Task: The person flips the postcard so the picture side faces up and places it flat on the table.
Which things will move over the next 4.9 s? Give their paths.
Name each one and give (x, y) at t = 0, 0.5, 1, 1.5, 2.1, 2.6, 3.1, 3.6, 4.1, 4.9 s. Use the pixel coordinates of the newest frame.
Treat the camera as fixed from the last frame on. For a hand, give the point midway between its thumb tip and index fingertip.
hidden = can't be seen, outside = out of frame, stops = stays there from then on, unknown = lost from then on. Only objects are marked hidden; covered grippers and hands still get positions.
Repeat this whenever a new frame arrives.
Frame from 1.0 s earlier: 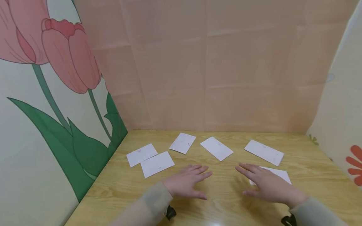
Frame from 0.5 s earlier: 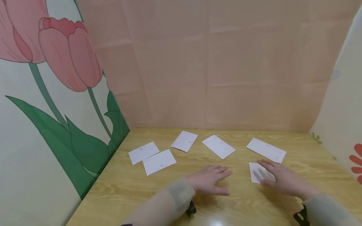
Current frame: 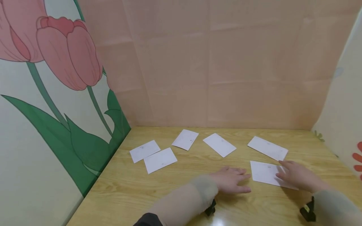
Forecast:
red postcard with white back: (272, 175) (273, 175) (270, 175) (259, 175) (236, 174) (221, 174) (216, 176) stops
left hand: (259, 183) (268, 190) (266, 193) (255, 189) (231, 188) (216, 189) (209, 191) (209, 181) (208, 171) (208, 171)
right hand: (284, 168) (290, 173) (286, 177) (274, 177) (250, 176) (236, 176) (233, 176) (233, 177) (233, 177) (231, 173)

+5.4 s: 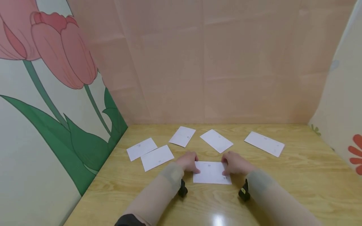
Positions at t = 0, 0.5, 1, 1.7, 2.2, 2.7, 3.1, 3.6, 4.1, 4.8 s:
red postcard with white back: (212, 173) (212, 172) (212, 174) (212, 170) (211, 166) (210, 164) (211, 167) (211, 170) (210, 172) (210, 174)
left hand: (205, 167) (205, 167) (205, 165) (205, 161) (205, 161) (204, 163) (201, 167) (203, 174) (205, 180) (204, 185)
right hand: (228, 169) (228, 169) (230, 166) (232, 162) (232, 161) (232, 163) (234, 169) (235, 176) (234, 183) (233, 186)

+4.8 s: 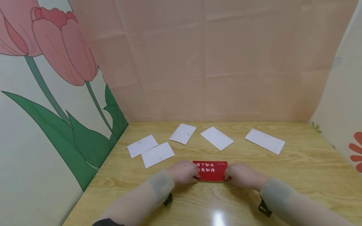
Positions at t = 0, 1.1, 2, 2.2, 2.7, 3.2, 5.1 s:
red postcard with white back: (210, 171) (210, 171) (214, 172) (218, 172) (238, 171) (252, 171) hidden
blue postcard with white back: (158, 154) (158, 154) (158, 154) (158, 154) (158, 154) (158, 155) (202, 170)
left hand: (205, 182) (207, 183) (202, 173) (193, 166) (174, 160) (173, 163) (216, 184)
right hand: (233, 183) (231, 183) (218, 184) (223, 184) (243, 183) (257, 182) unknown

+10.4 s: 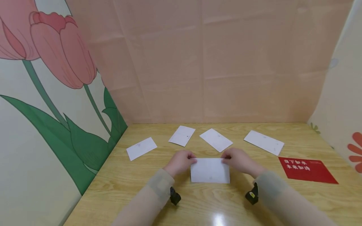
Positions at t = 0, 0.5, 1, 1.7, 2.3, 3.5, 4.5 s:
left hand: (203, 161) (203, 161) (203, 170) (204, 180) (204, 183) (204, 186) (205, 186)
right hand: (228, 161) (229, 161) (232, 172) (232, 182) (232, 185) stops

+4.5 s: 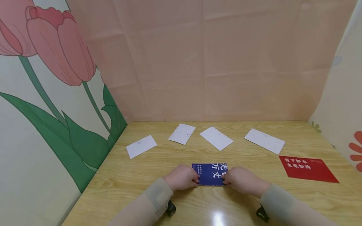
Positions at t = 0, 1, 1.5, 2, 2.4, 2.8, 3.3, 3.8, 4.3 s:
blue postcard with white back: (210, 175) (211, 175) (216, 180) (229, 183) (243, 180) (251, 173) (255, 170) stops
left hand: (205, 185) (207, 192) (218, 204) (219, 202) (196, 181) (167, 164) (146, 157) (144, 154) (149, 156)
right hand: (232, 186) (227, 188) (231, 185) (235, 189) (250, 187) (259, 180) (262, 175) stops

